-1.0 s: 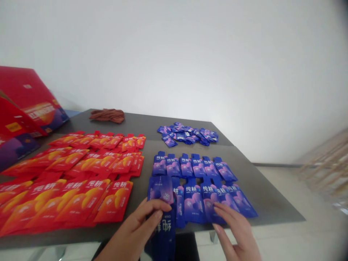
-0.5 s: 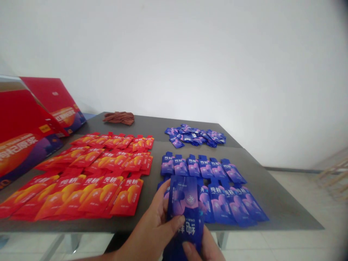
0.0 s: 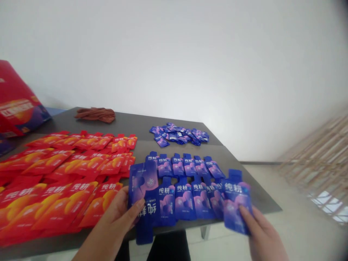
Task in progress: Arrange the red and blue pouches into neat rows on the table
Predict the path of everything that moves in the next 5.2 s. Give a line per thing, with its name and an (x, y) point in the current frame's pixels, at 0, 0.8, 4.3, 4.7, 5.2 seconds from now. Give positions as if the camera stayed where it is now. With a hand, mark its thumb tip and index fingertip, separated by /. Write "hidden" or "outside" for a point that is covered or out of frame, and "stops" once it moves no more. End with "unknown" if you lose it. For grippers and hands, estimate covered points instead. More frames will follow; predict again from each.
blue pouch: (237, 204) (229, 198) (225, 193) (225, 193) hidden
blue pouch: (145, 197) (152, 204) hidden hidden hidden
blue pouch: (162, 141) (162, 141) (164, 144) (155, 145) (154, 146)
left hand: (146, 194)/(143, 183) (155, 200)/(150, 189) (164, 143)/(164, 141) (153, 148)/(157, 146) (151, 139)/(149, 136)
right hand: (238, 207)/(232, 202) (234, 196)/(235, 197) unknown

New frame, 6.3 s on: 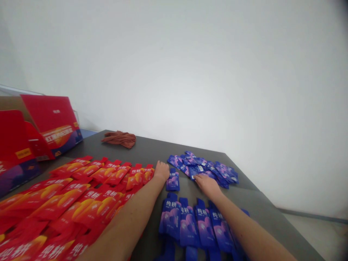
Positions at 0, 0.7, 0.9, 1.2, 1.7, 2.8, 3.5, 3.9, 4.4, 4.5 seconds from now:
blue pouch: (199, 177) (185, 184) (185, 183) (185, 186) (185, 183) (185, 186) stops
blue pouch: hidden (204, 177) (204, 177) (204, 177) (204, 177) (204, 177) (199, 187) stops
blue pouch: hidden hidden hidden hidden hidden hidden (214, 177) (214, 177) (211, 182) (211, 185)
right hand: (196, 181)/(195, 178) (191, 188)/(192, 189) (187, 190)/(186, 184) (182, 199)/(183, 190) (171, 198)/(172, 188) (202, 180)/(200, 177) (203, 197)/(197, 193) (216, 179)/(214, 178) (214, 187)/(210, 185) (215, 191)/(210, 188)

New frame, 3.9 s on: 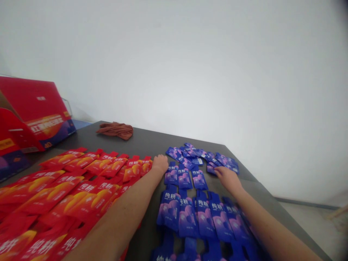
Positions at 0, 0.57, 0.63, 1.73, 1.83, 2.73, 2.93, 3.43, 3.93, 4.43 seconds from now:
blue pouch: (213, 169) (211, 174) (210, 176) (211, 180) stops
blue pouch: hidden hidden hidden (225, 175) (226, 180) (224, 184) stops
blue pouch: hidden hidden hidden hidden hidden (226, 171) (226, 172) (226, 173) (243, 183) (238, 187)
right hand: (215, 171)/(214, 170) (213, 178)/(209, 176) (214, 182)/(209, 179) (225, 181)/(227, 181) (228, 183)/(229, 184) (229, 177)/(228, 173) (226, 173)/(227, 169) (225, 176)/(230, 176) (254, 192)/(253, 188) (242, 197)/(237, 193)

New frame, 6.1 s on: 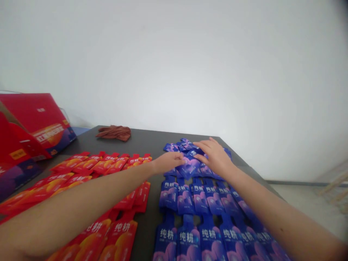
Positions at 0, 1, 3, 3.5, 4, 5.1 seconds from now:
blue pouch: (188, 166) hidden (164, 145) (171, 155) (189, 181) (185, 166)
blue pouch: (171, 148) (171, 148) (166, 144) (174, 154) (194, 180) (171, 166)
left hand: (186, 162)/(181, 166) (166, 147)/(164, 145) (168, 145)/(160, 141) unknown

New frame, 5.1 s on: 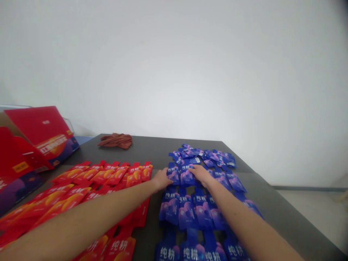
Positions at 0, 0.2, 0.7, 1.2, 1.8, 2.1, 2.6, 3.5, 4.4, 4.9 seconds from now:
blue pouch: hidden hidden (186, 163) (194, 157) (199, 177) stops
blue pouch: hidden hidden hidden hidden (192, 161) (192, 161) (190, 161) (214, 174) (211, 178) (211, 179)
left hand: (173, 183)/(169, 171) (171, 183)/(169, 171) (176, 187)/(168, 170) (176, 185)/(169, 172) (186, 188)/(194, 185) (184, 187)/(192, 184) (175, 172)/(182, 170) (177, 184)/(185, 184) (177, 191)/(186, 190) (175, 190)/(184, 189)
right hand: (187, 165)/(188, 168) (188, 168)/(191, 169) (186, 162)/(190, 162) (195, 155)/(197, 156) (201, 175)/(202, 180) (200, 177)/(206, 182) (194, 166)/(193, 162) (214, 171)/(217, 175) (204, 174)/(203, 171) (207, 166)/(210, 165)

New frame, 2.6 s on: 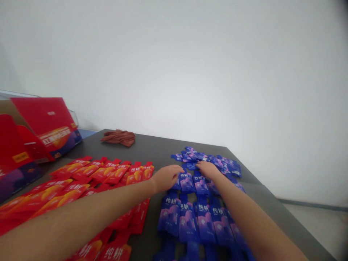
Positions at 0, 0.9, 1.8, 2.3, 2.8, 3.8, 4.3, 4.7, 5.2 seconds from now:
blue pouch: (193, 165) (218, 181) (214, 185) stops
blue pouch: hidden hidden (214, 168) (213, 168) (227, 170) (226, 187) stops
blue pouch: hidden hidden hidden hidden hidden (224, 170) (222, 168) (221, 168) (228, 163)
left hand: (178, 176)/(186, 174) (179, 189)/(188, 190) (179, 197)/(189, 197) (177, 196)/(186, 196) (176, 197)/(187, 197) (175, 204)/(186, 204) (176, 197)/(186, 196) (173, 195)/(182, 196) (188, 176)/(190, 176)
right hand: (197, 170)/(197, 167) (218, 178)/(221, 182) (207, 180)/(206, 177) (210, 172)/(214, 170) (230, 173)/(235, 174) (213, 182)/(213, 178) (222, 171)/(225, 168) (217, 171)/(220, 169) (232, 162)/(227, 157)

